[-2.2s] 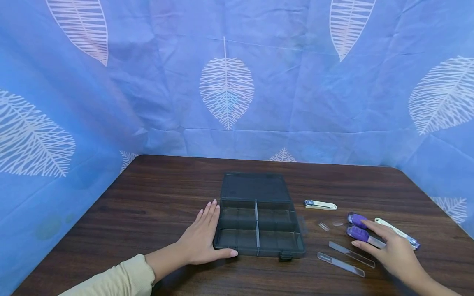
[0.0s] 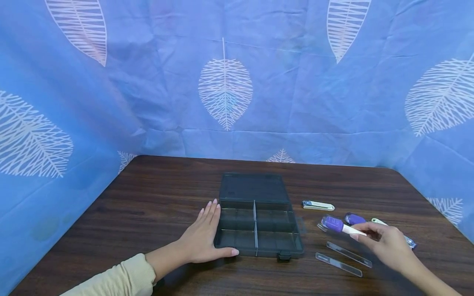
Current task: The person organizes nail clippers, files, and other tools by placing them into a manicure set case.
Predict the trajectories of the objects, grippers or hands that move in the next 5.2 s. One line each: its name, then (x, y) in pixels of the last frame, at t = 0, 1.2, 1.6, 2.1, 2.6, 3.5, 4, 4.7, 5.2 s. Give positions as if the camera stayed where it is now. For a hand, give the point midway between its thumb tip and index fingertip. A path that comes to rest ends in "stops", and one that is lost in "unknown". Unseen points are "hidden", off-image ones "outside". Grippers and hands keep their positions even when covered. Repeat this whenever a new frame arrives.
purple nail polish bottle with white cap: (341, 227) (283, 206) (272, 209) stops
right hand: (358, 234) (297, 210) (285, 211) (285, 214) (285, 203) (338, 206) (367, 217) (378, 231) (378, 230)

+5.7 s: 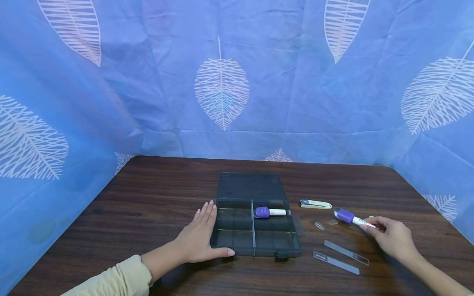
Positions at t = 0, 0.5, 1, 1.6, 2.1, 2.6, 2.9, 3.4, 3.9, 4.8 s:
purple nail polish bottle with white cap: (353, 220) (337, 215) (312, 214) (282, 210) (270, 214) (270, 217) stops
right hand: (370, 225) (354, 222) (326, 218) (296, 213) (283, 215) (283, 219) (283, 219) (309, 195) (326, 202) (329, 209)

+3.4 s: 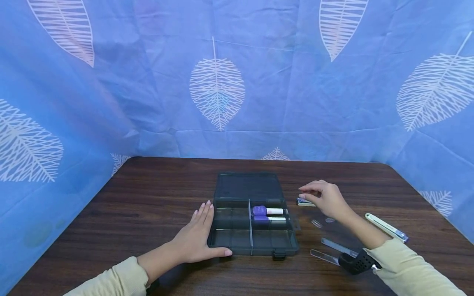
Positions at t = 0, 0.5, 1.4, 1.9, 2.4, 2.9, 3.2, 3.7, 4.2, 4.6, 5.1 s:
cream nail clipper: (307, 202) (312, 203) (312, 203) (312, 199) (308, 196) (295, 204) (284, 214) (273, 228) (271, 233) stops
right hand: (306, 194) (323, 200) (326, 208) (327, 203) (325, 200) (311, 207) (299, 218) (288, 230) (290, 239) (291, 239) (307, 223)

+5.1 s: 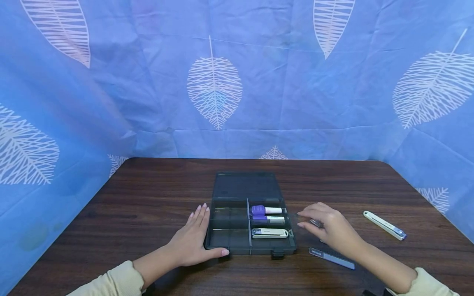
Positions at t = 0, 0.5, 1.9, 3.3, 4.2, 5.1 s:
cream nail clipper: (385, 225) (385, 225) (385, 225) (369, 213) (323, 210) (273, 234)
right hand: (304, 220) (340, 217) (398, 228) (384, 218) (337, 214) (288, 233)

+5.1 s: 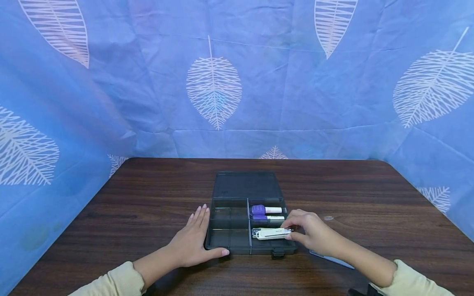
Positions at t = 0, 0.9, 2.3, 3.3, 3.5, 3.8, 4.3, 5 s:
clear artificial nail tip: (315, 222) (315, 222) (314, 221) (301, 208) (295, 205) (277, 203) (249, 211) (221, 237)
right hand: (288, 234) (283, 244) (321, 225) (308, 211) (303, 208) (285, 207) (256, 214) (226, 238)

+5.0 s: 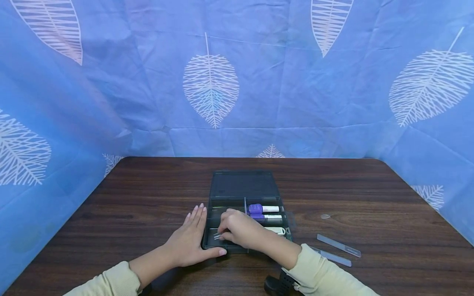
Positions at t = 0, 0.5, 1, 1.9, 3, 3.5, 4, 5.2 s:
clear artificial nail tip: (325, 216) (325, 216) (325, 216) (325, 216) (325, 216) (325, 216) (326, 214) (289, 218)
right hand: (224, 238) (226, 235) (242, 218) (298, 214) (330, 216) (333, 219) (333, 217) (297, 219)

